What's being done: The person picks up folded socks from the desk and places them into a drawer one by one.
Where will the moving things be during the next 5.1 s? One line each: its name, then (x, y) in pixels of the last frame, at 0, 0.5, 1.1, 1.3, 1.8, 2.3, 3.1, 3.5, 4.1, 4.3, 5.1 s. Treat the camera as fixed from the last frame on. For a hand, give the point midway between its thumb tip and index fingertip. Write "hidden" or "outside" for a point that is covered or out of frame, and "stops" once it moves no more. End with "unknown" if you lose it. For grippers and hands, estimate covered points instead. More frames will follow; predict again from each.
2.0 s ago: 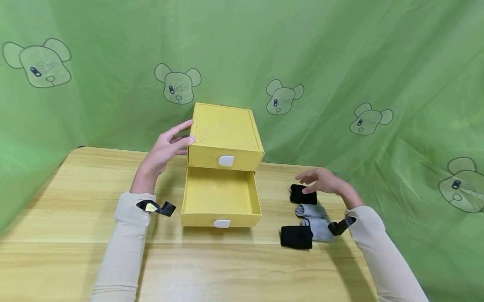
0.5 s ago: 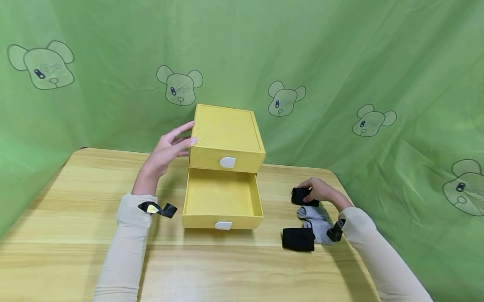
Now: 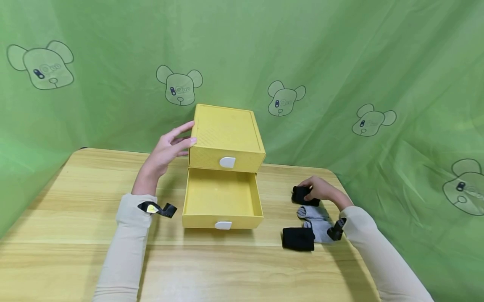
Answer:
folded black socks: (305, 195) (306, 185) (286, 167) (272, 170) (233, 175) (216, 184) (207, 189) stops
right hand: (311, 192) (311, 180) (291, 164) (278, 166) (239, 173) (225, 181) (216, 186) (214, 189) (214, 189) (214, 188) (231, 178)

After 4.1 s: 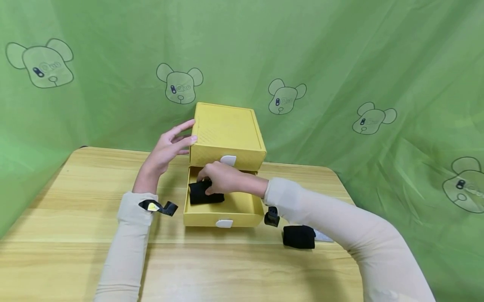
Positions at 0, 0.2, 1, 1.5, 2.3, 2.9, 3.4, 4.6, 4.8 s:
folded black socks: (299, 237) (299, 237) (299, 237) (299, 237) (299, 237) (299, 235) (296, 233) (286, 219) (285, 213)
right hand: (215, 188) (215, 186) (232, 177) (276, 174) (296, 215) (302, 230) (300, 228) (292, 216) (292, 211)

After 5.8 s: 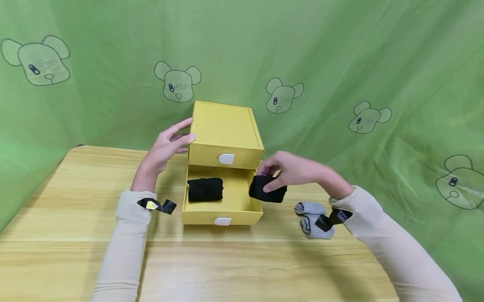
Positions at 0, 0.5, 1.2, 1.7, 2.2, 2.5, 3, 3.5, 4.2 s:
folded black socks: (268, 189) (246, 186) (242, 188) (240, 191) stops
right hand: (273, 185) (252, 182) (247, 184) (246, 186) stops

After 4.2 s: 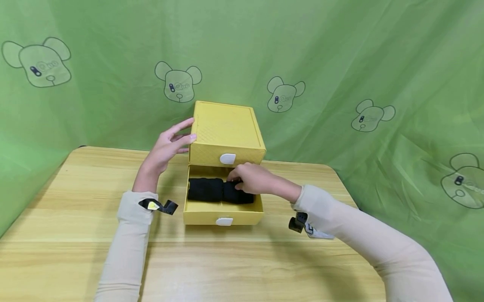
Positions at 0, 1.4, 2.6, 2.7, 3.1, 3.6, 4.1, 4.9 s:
folded black socks: (206, 190) (206, 190) (206, 190) (206, 190) (206, 187) (207, 184) (206, 177) (207, 173)
folded black socks: (238, 192) (238, 192) (238, 192) (238, 192) (239, 190) (239, 186) (238, 179) (237, 175)
yellow drawer with white handle: (224, 203) (224, 203) (223, 203) (223, 203) (225, 201) (224, 198) (223, 192) (223, 187)
right hand: (244, 184) (216, 232) (231, 226) (231, 226) (232, 223) (233, 218) (234, 209) (233, 201)

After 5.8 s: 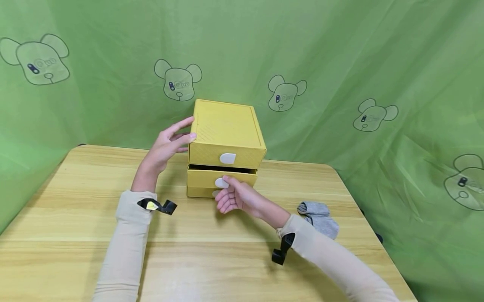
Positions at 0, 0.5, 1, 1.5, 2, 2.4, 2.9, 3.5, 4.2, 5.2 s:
yellow drawer with white handle: (218, 193) (218, 193) (218, 193) (218, 193) (218, 193) (218, 193) (218, 190) (218, 191) (218, 193) (219, 203)
right hand: (232, 188) (231, 185) (231, 182) (231, 182) (233, 191) (232, 194) (231, 194) (230, 194) (230, 198) (232, 220)

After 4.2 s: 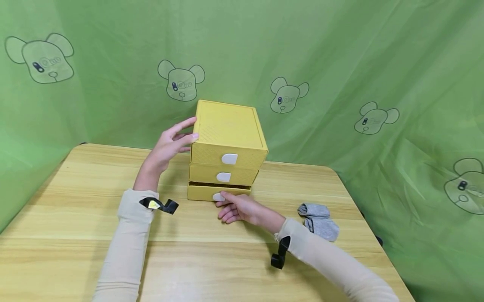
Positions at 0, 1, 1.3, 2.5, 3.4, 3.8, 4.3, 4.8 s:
yellow drawer with white handle: (219, 193) (221, 204) (221, 206) stops
right hand: (231, 198) (233, 221) (233, 226) (234, 238) (297, 190) (318, 196) (320, 205) (317, 207)

